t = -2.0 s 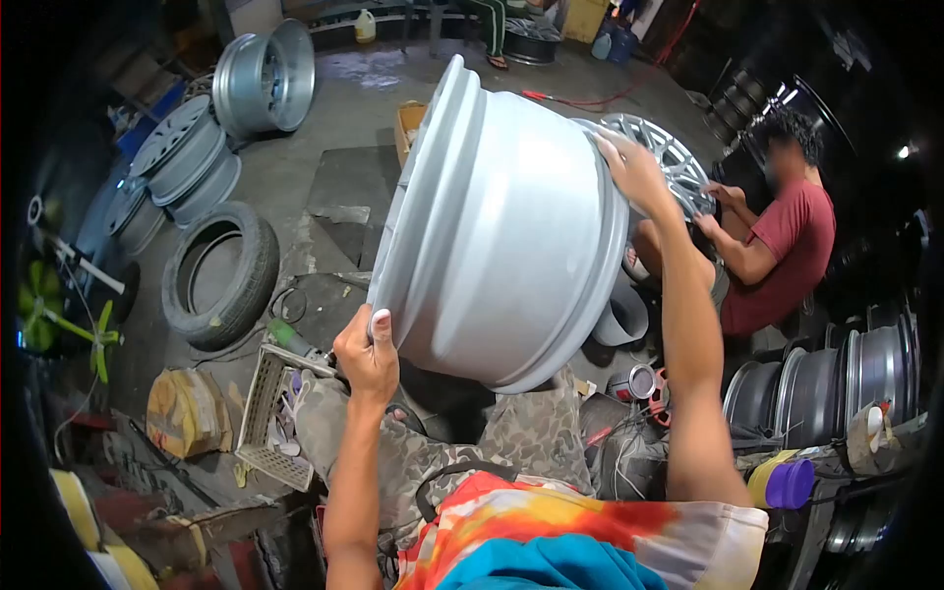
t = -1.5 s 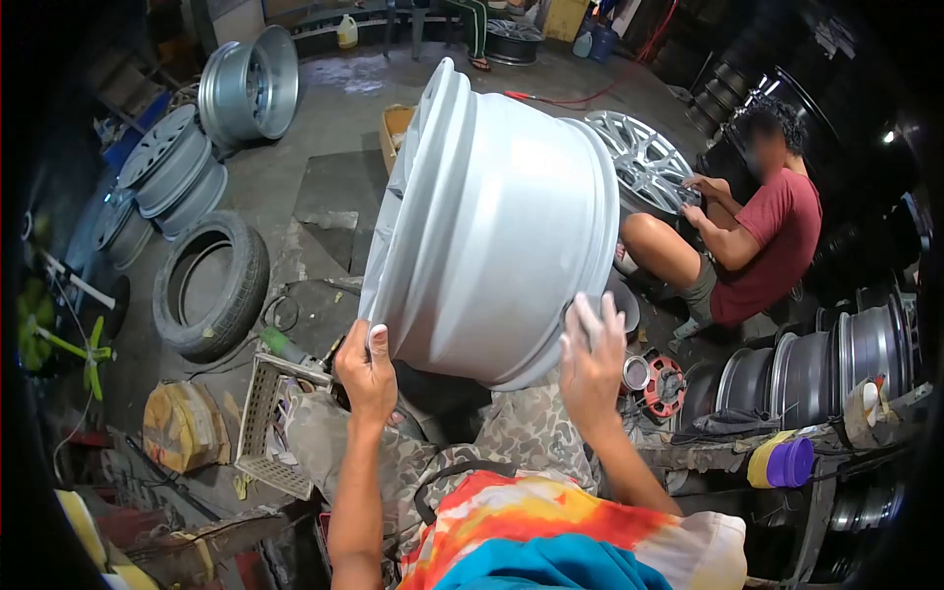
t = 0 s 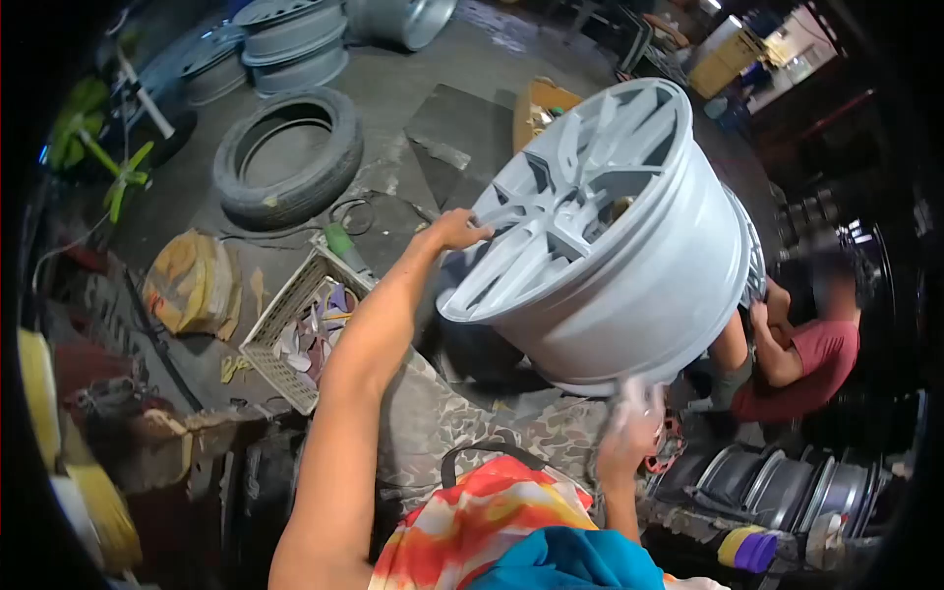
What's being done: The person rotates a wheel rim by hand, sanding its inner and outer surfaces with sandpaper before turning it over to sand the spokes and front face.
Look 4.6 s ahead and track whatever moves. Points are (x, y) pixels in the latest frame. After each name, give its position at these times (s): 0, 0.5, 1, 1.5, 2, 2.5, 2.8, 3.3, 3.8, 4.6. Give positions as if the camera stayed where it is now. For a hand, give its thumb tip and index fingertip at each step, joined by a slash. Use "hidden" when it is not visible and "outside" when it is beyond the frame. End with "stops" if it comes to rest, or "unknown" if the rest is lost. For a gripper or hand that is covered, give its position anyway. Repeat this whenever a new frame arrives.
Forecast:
light grey primed alloy wheel rim: (608, 239) (609, 239) (608, 234) (611, 235) (636, 250) (636, 254) (649, 255) (654, 247) (650, 245) (614, 242)
small grey piece of sandpaper: (631, 389) (596, 406) (649, 386) (732, 337) (699, 149) (731, 205) (614, 294) (730, 191) (670, 367) (622, 287)
left hand: (494, 224)/(478, 222) (501, 226)/(494, 235) (501, 227)/(494, 248) (521, 229)/(514, 245) (610, 147)/(605, 151) (641, 150)/(644, 158) (645, 144)/(649, 155) (645, 153)/(658, 170) (650, 164)/(654, 175) (638, 159)/(647, 183)
right hand: (629, 411)/(633, 390) (610, 397)/(598, 384) (654, 371)/(637, 367) (728, 334)/(728, 317) (701, 159)/(694, 161) (728, 204)/(724, 200) (605, 326)/(613, 298) (725, 186)/(722, 190) (667, 363)/(682, 339) (625, 297)/(635, 262)

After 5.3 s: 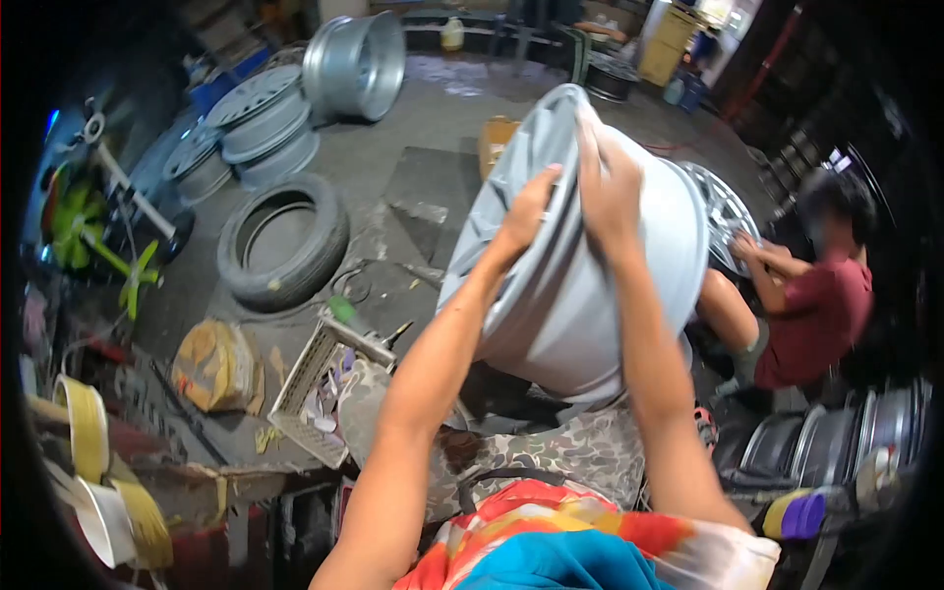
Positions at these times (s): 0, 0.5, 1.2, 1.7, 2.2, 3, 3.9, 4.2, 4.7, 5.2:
light grey primed alloy wheel rim: (572, 248) (593, 253) (596, 249) (586, 252) (582, 248) (582, 249) (573, 245) (563, 245) (581, 247) (574, 252)
small grey piece of sandpaper: (586, 118) (501, 341) (559, 310) (668, 162) (689, 290) (644, 365) (546, 363) (642, 151) (541, 389) (641, 159)
left hand: (556, 181)/(566, 169) (553, 167)/(565, 173) (555, 166)/(576, 176) (519, 174)/(525, 182) (499, 265)/(482, 261) (477, 262)/(481, 275) (491, 268)/(500, 283) (493, 261)/(499, 274) (493, 266)/(496, 274) (493, 258)/(485, 281)
right hand: (583, 134)/(576, 126) (515, 349)/(506, 327) (563, 335)/(561, 312) (663, 154)/(665, 166) (679, 302)/(684, 279) (624, 372)/(645, 352) (565, 364)/(560, 343) (643, 153)/(637, 146) (545, 407)/(537, 390) (647, 176)/(645, 170)

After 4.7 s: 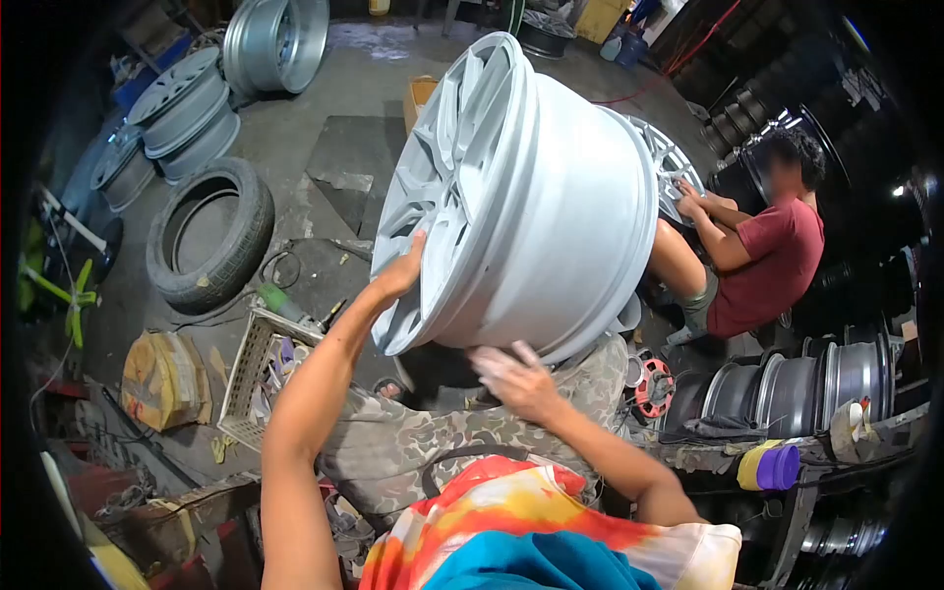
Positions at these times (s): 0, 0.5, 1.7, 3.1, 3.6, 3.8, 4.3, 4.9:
small grey piece of sandpaper: (487, 358) (582, 106) (554, 103) (519, 57) (419, 380) (580, 340) (553, 378) (580, 350)
left hand: (422, 231)/(427, 239) (421, 223)/(415, 248) (408, 241)/(394, 247) (405, 296)/(388, 284) (392, 250)/(374, 263) (381, 245)/(366, 253) (389, 271)/(390, 256) (399, 283)/(387, 277)
right hand: (493, 377)/(482, 361) (588, 123)/(586, 117) (555, 111)/(547, 101) (520, 71)/(514, 57) (435, 385)/(427, 367) (574, 356)/(572, 337) (560, 368)/(551, 366) (574, 337)/(576, 364)

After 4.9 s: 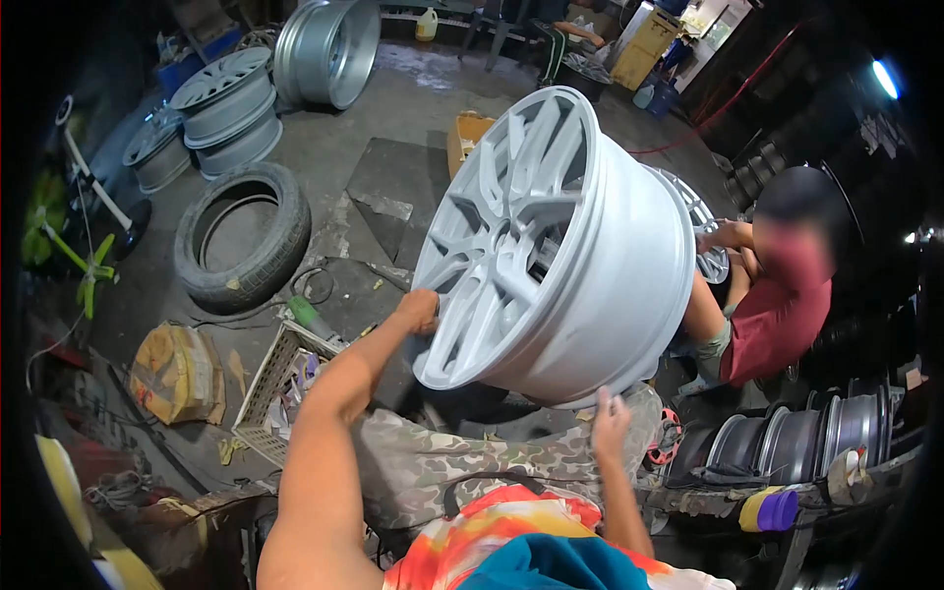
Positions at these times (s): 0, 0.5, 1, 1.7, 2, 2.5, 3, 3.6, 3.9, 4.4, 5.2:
light grey primed alloy wheel rim: (558, 251) (555, 254) (555, 255) (585, 268) (595, 264) (593, 268) (602, 260) (606, 260) (592, 265) (561, 254) (557, 254)
small grey piece of sandpaper: (608, 397) (696, 286) (642, 166) (622, 153) (621, 365) (647, 195) (682, 230) (667, 350) (678, 226) (612, 330) (609, 271)
left hand: (437, 316)/(426, 309) (481, 340)/(452, 327) (482, 310)/(463, 321) (588, 187)/(593, 216) (584, 216)/(590, 210) (562, 222)/(574, 212) (581, 223)/(586, 210) (586, 208)/(580, 236) (576, 190)/(576, 218) (459, 259)/(441, 261) (463, 326)/(442, 291)
right hand: (603, 385)/(602, 409) (701, 290)/(692, 279) (651, 171)/(644, 167) (623, 156)/(618, 159) (610, 373)/(612, 353) (653, 220)/(649, 204) (683, 236)/(681, 232) (655, 357)/(659, 331) (676, 241)/(673, 230) (613, 338)/(615, 309) (595, 284)/(597, 254)

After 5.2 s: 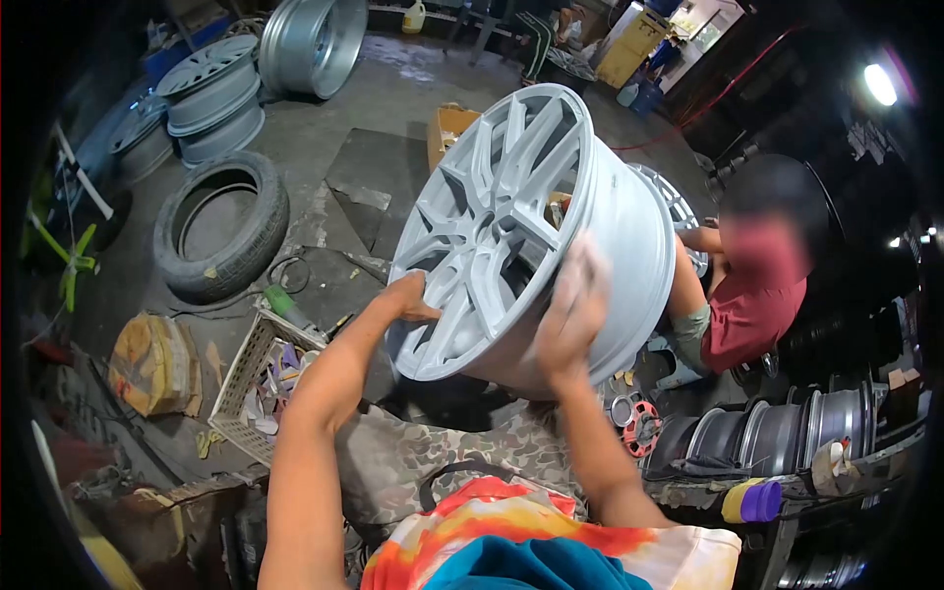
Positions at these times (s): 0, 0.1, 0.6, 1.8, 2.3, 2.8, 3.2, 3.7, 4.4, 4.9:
light grey primed alloy wheel rim: (534, 243) (530, 243) (537, 246) (533, 242) (536, 242) (545, 250) (566, 253) (569, 257) (577, 264) (570, 270)
small grey piece of sandpaper: (584, 254) (603, 150) (510, 326) (611, 381) (620, 315) (603, 174) (616, 192) (538, 379) (546, 365) (642, 334)
left hand: (438, 314)/(418, 279) (440, 313)/(419, 278) (453, 290)/(425, 278) (436, 261)/(441, 279) (459, 263)/(465, 277) (457, 219)/(446, 235) (555, 176)/(546, 178) (557, 147)/(552, 154) (555, 159)/(569, 174) (537, 159)/(554, 178)
right hand: (570, 266)/(572, 237) (601, 162)/(595, 144) (496, 351)/(503, 321) (606, 369)/(595, 380) (627, 324)/(637, 304) (599, 191)/(601, 177) (616, 211)/(608, 193) (540, 386)/(538, 369) (561, 369)/(557, 348) (627, 347)/(634, 329)

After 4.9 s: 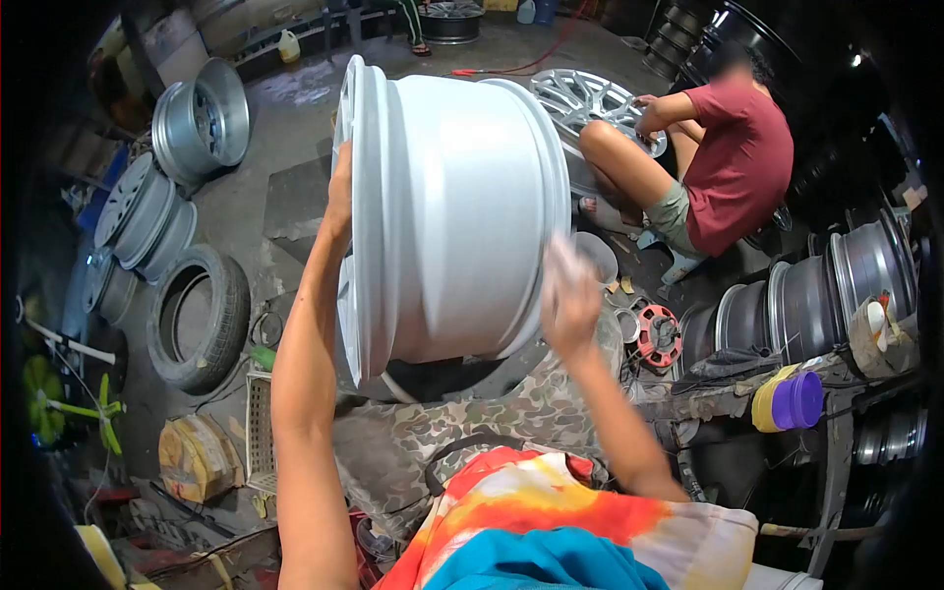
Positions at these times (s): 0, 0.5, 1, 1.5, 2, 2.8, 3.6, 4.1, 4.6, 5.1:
light grey primed alloy wheel rim: (451, 218) (443, 217) (453, 219) (453, 223) (455, 218) (457, 214) (445, 215) (422, 206) (411, 214) (438, 204)
small grey piece of sandpaper: (558, 251) (584, 127) (601, 214) (580, 273) (568, 299) (562, 299) (569, 192) (478, 142) (436, 73) (438, 175)
left hand: (354, 137)/(391, 140) (353, 136)/(389, 137) (355, 138)/(390, 138) (362, 135)/(393, 132) (360, 141)/(388, 134) (357, 143)/(387, 140) (360, 140)/(393, 139) (358, 137)/(394, 146) (316, 180)/(346, 186) (359, 272)/(351, 268)
right hand: (547, 273)/(545, 249) (585, 120)/(570, 115) (602, 218)/(597, 207) (560, 260)/(581, 278) (552, 270)/(572, 289) (542, 290)/(557, 292) (550, 208)/(553, 186) (485, 162)/(484, 142) (440, 66)/(441, 69) (433, 201)/(428, 173)

